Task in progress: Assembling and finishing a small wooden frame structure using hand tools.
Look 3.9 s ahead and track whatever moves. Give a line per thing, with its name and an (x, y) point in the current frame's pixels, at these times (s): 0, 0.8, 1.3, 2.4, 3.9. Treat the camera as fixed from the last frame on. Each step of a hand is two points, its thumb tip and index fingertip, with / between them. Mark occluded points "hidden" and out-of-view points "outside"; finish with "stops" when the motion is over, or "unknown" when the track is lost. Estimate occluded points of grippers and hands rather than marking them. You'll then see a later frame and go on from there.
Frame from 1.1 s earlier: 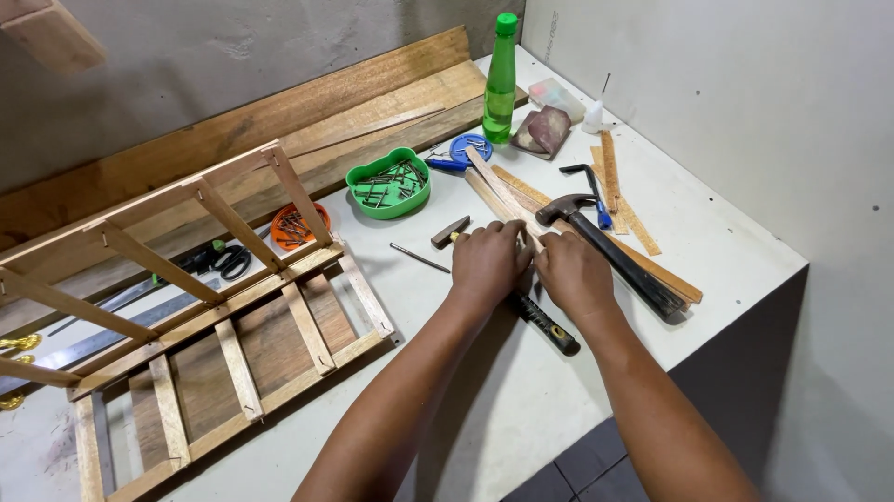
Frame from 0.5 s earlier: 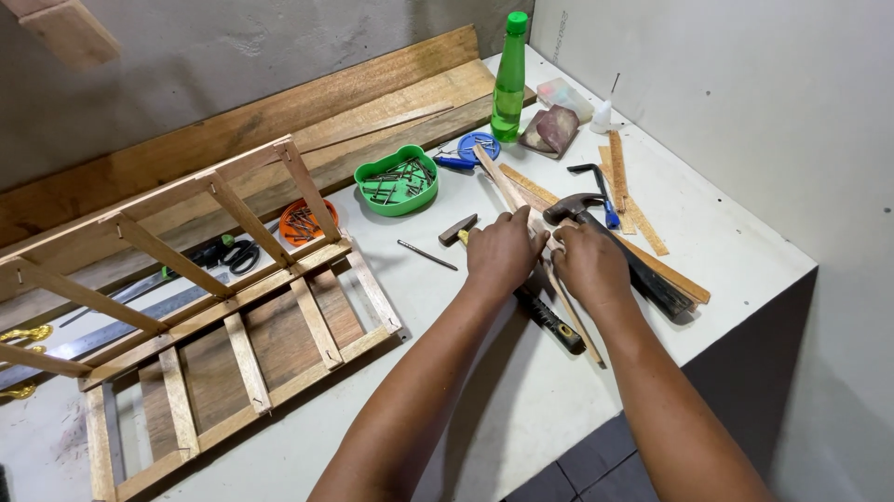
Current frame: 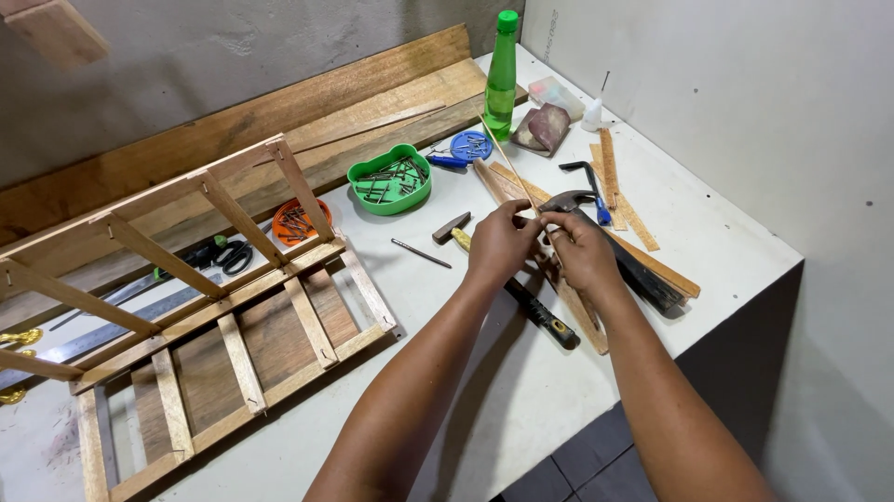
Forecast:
long pale wooden strip: (598, 231) (598, 231) (598, 233) (579, 229) outside
thin brown wooden slat: (539, 213) (529, 250) (512, 250) stops
black claw hammer: (615, 251) (623, 239) (639, 227) (639, 227) hidden
left hand: (545, 219)/(530, 205) (563, 246)/(556, 226) (572, 252)/(557, 221) (553, 232)/(549, 215) outside/(4, 426)
right hand: (551, 232)/(541, 218) (601, 231)/(593, 208) (584, 236)/(603, 220) (572, 222)/(580, 216) (12, 457)/(10, 409)

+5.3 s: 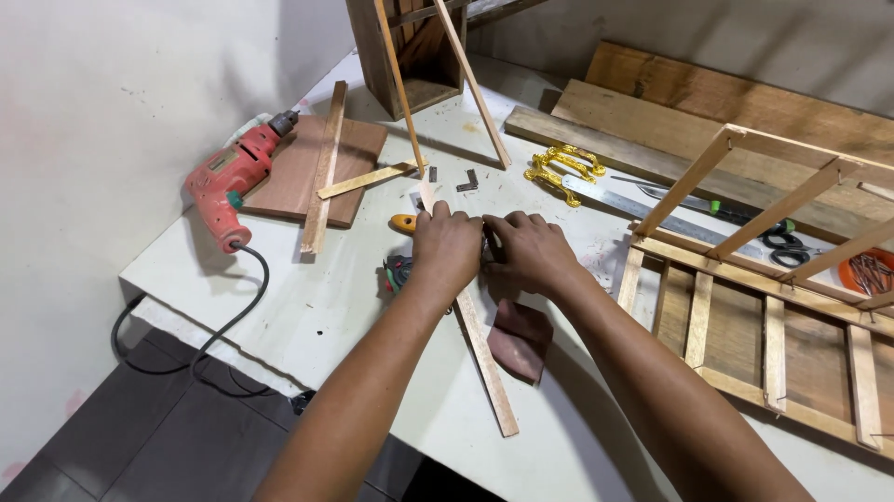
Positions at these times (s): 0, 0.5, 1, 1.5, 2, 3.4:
long pale wooden strip: (465, 307) (478, 310) (478, 310) (478, 310) (482, 299) (523, 306)
orange-handled paintbrush: (458, 230) (504, 208) (535, 202) (545, 213) stops
folded reddish sandpaper: (520, 339) (520, 339) (520, 339) (520, 339) (531, 340) (536, 291)
left hand: (468, 243)/(470, 233) (472, 234)/(492, 184) (521, 218)/(520, 187) (503, 252)/(490, 229) (501, 296)/(488, 274) (528, 289)/(532, 261)
right hand: (489, 271)/(486, 215) (520, 252)/(525, 189) (532, 244)/(561, 199) (526, 274)/(528, 235) (527, 329)/(519, 290) (536, 287)/(544, 271)

